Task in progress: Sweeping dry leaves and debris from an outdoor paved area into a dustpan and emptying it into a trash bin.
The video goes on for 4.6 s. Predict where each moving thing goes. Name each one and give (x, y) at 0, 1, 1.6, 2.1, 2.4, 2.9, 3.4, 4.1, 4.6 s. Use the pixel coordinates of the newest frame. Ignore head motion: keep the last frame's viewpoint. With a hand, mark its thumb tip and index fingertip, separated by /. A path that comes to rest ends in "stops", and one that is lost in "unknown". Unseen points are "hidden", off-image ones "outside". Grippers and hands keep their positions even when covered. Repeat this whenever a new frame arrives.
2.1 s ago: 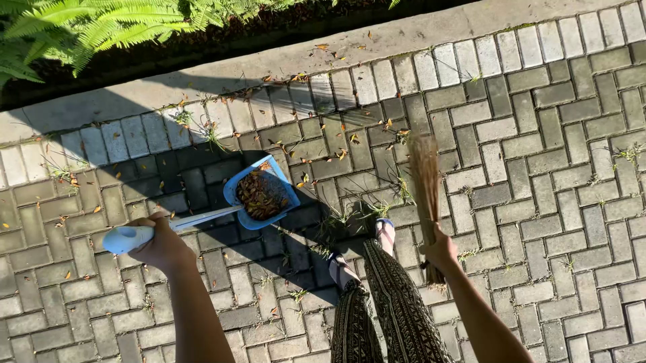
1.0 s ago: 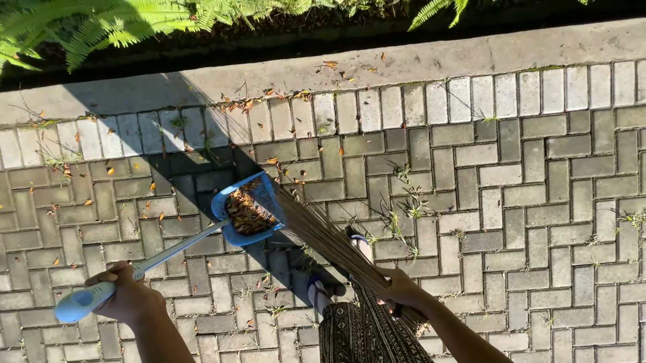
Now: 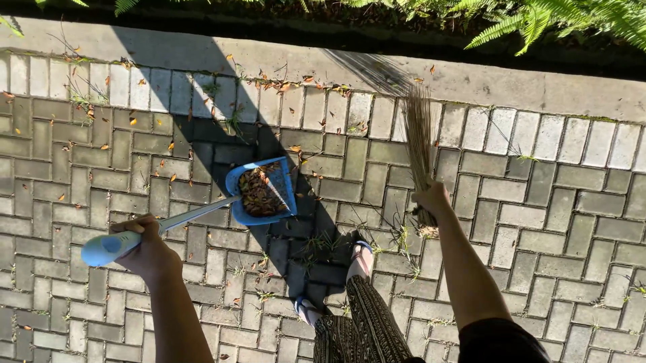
blue long-handled dustpan: (252, 194) (239, 212) (167, 255) (143, 257) (133, 259) (141, 230) (146, 196) (187, 126) (107, 137)
stick broom: (422, 159) (311, 268) (281, 283) (296, 296) (251, 279) (261, 254) (381, 165) (413, 201) hidden
left hand: (150, 219)/(136, 228) (135, 226)/(113, 234) (71, 279)/(46, 292) (80, 269)/(65, 283) (82, 269)/(65, 280) (73, 260)/(60, 272) (36, 243)/(8, 254) (22, 158)/outside (136, 115)/(127, 120)
right hand: (415, 198)/(430, 176) (336, 333)/(339, 293) (285, 325)/(293, 301) (284, 328)/(288, 325) (263, 346)/(276, 309) (268, 297)/(275, 274) (364, 209)/(382, 196) (402, 190)/(412, 179) (436, 227)/(442, 215)

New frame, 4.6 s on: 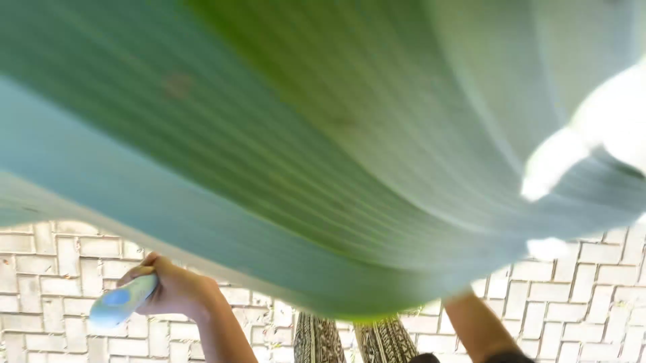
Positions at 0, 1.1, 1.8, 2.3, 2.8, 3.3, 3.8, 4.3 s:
blue long-handled dustpan: (123, 299) (143, 275) outside (124, 347) (105, 362) (83, 342) (85, 314) (70, 325)
stick broom: hidden (458, 238) (422, 247) (261, 303) (246, 297) (338, 192) (301, 200) (246, 258)
left hand: (148, 261)/(142, 276) (172, 255)/(161, 250) outside outside outside outside outside outside
right hand: (440, 286)/(444, 272) (440, 256)/(459, 246) (401, 234)/(407, 226) (297, 350)/(293, 308) (271, 334)/(275, 302) (334, 229)/(343, 213) (327, 249)/(326, 214) (300, 286)/(281, 254)

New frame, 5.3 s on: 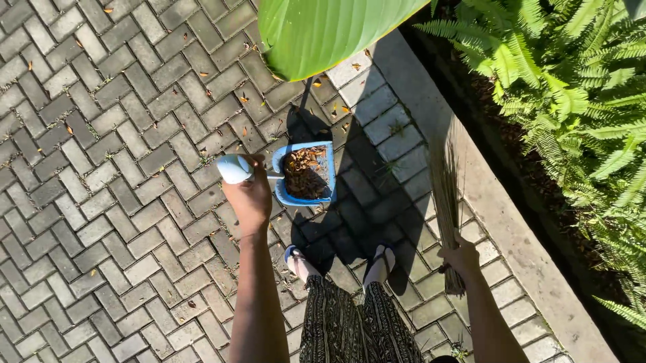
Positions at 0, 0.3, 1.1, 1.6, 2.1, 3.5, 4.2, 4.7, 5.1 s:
blue long-handled dustpan: (297, 175) (285, 179) (152, 181) (135, 153) (152, 133) (115, 123) (70, 83) (24, 45) (79, 39)
stick broom: (446, 212) (357, 230) (267, 233) (322, 197) (394, 175) (309, 171) (259, 161) (226, 146) (361, 129)
left hand: (256, 163)/(255, 163) (257, 169)/(257, 167) (105, 212)/(96, 221) (105, 159)/(96, 164) (89, 138)/(78, 140) (32, 144)/(20, 144) (2, 74)/outside outside outside
right hand: (433, 258)/(448, 236) (365, 292)/(375, 264) (287, 290)/(299, 257) (308, 233)/(322, 221) (371, 216)/(397, 198) (304, 221)/(326, 196) (255, 218)/(275, 187) (253, 195)/(253, 163) (332, 168)/(346, 162)

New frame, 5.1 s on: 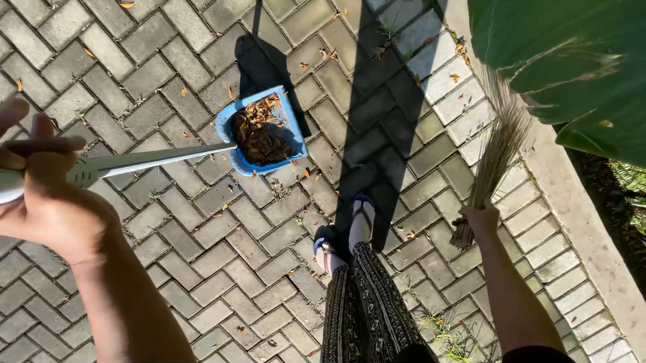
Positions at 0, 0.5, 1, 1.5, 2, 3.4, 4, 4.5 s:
blue long-handled dustpan: (252, 135) (256, 102) (225, 79) (211, 96) (180, 122) (11, 174) (28, 122) (18, 29)
stick broom: (492, 166) (437, 149) (400, 139) (375, 92) (407, 164) (330, 154) (281, 136) (238, 120)
left hand: (68, 179)/(49, 164) (88, 129)/(83, 132) (136, 101)/(48, 74) (154, 123)/(129, 131) (142, 140)/(126, 148) outside outside outside
right hand: (456, 210)/(468, 200) (451, 224)/(462, 189) (428, 197)/(430, 161) (370, 137)/(376, 123) (407, 218)/(423, 187) (322, 205)/(344, 175) (294, 198)/(309, 157) (278, 193)/(278, 149)

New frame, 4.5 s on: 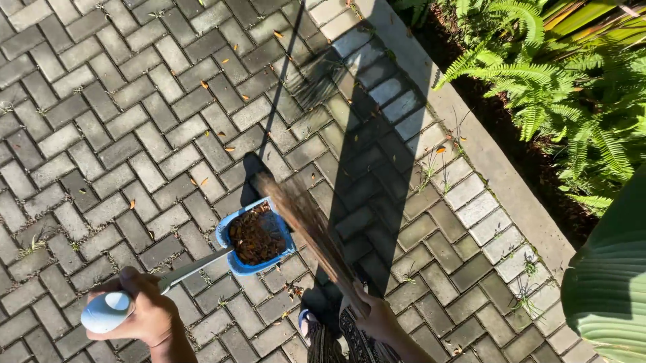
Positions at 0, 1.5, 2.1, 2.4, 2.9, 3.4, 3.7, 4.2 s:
blue long-handled dustpan: (247, 240) (271, 65) (279, 57) (275, 56) (270, 53) (254, 42) (236, 33) (168, 33)
stick broom: (325, 254) (347, 182) (386, 167) (426, 121) (351, 143) (369, 144) (308, 162) (253, 178)
left hand: (128, 264)/(123, 280) (161, 32)/(149, 41) (179, 35)/(165, 37) (184, 51)/(156, 37) (188, 49)/(164, 44) (197, 41)/(194, 55) (136, 41)/(136, 55) (73, 41)/(71, 55)
right hand: (361, 323)/(357, 280) (373, 242)/(375, 209) (398, 205)/(402, 184) (427, 165)/(441, 140) (377, 177)/(375, 159) (359, 180)/(371, 164) (329, 224)/(336, 188) (249, 224)/(269, 203)

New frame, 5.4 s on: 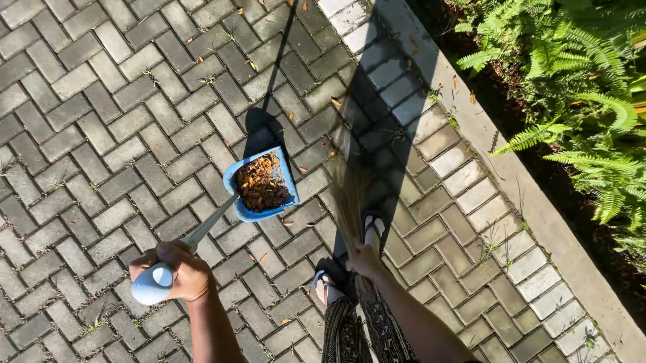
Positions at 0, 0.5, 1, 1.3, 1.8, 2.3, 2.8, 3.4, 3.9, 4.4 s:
blue long-handled dustpan: (253, 189) (300, 120) (342, 58) (335, 45) (327, 26) (310, 34) outside outside outside outside
stick broom: (351, 217) (501, 197) (393, 186) (505, 139) (415, 139) (385, 144) (364, 131) (341, 162) (343, 176) (381, 88)
left hand: (161, 239)/(169, 249) (167, 160)/(130, 166) (240, 55)/(236, 67) (270, 44)/(264, 54) (278, 27)/(277, 36) (271, 37)/(272, 50) outside/(120, 11) outside outside outside
right hand: (348, 266)/(358, 242) (479, 226)/(490, 222) (429, 249)/(429, 220) (483, 169)/(491, 168) (437, 191)/(443, 163) (408, 183)/(411, 156) (354, 161)/(364, 154) (325, 192)/(339, 186) (324, 201)/(346, 191) (372, 126)/(388, 113)

